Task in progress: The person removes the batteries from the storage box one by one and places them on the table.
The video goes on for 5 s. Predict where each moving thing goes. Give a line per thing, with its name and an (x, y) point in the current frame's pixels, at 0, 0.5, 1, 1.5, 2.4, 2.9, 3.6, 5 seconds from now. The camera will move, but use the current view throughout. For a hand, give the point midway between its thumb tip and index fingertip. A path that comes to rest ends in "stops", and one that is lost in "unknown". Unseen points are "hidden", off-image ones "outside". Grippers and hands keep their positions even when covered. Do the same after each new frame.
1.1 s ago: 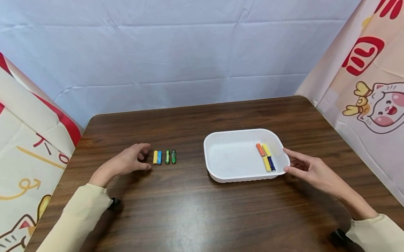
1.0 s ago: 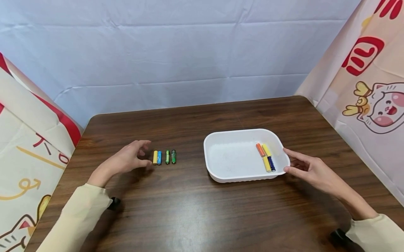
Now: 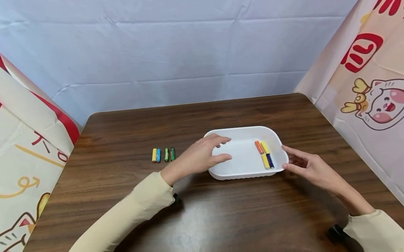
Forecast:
yellow battery: (266, 161) (266, 161) (266, 161) (266, 160) (267, 160) (265, 157) (239, 142) (147, 151)
left hand: (235, 148) (261, 152) (269, 159) (271, 161) (272, 163) (267, 162) (244, 147) (152, 153)

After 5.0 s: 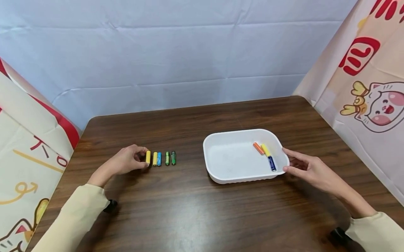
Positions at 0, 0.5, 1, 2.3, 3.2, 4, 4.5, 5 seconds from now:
left hand: (153, 159) (153, 159) (153, 159) (212, 135) (263, 141) (264, 152) (263, 152) (261, 153)

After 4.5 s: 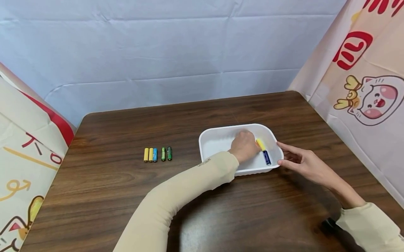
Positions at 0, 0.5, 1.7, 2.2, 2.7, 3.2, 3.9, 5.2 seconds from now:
orange battery: (254, 141) (252, 140) (149, 140) (139, 149) (138, 156) stops
left hand: (259, 147) (255, 148) (157, 143) (145, 151) (144, 157) (145, 156) (145, 144) (240, 148)

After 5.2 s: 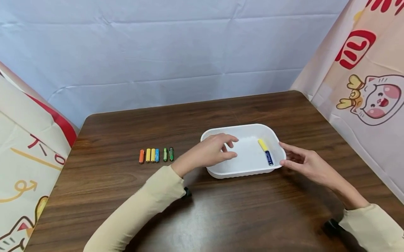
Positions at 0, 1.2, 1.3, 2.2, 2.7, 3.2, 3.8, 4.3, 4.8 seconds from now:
dark blue battery: (269, 158) (268, 157) (268, 157) (268, 158) (260, 149) (222, 138) (169, 139) (142, 146) (131, 155)
left hand: (242, 148) (272, 159) (272, 160) (271, 163) (264, 156) (228, 141) (176, 141) (148, 148) (138, 155)

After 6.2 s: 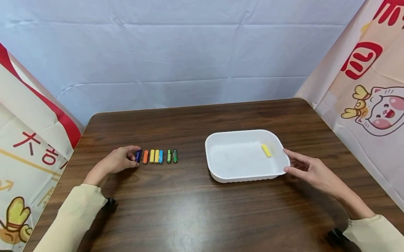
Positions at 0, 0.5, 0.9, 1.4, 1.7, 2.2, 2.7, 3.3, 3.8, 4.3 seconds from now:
left hand: (145, 156) (144, 156) (142, 156) (154, 147) (178, 143) (233, 143) (266, 144) (271, 153) stops

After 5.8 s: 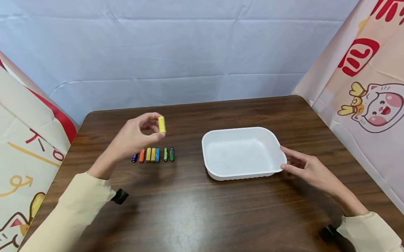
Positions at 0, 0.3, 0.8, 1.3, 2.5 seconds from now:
pale yellow battery: (162, 125) (137, 132) (125, 149) (127, 154) (129, 155)
left hand: (169, 127) (144, 134) (130, 150) (132, 154) (134, 155)

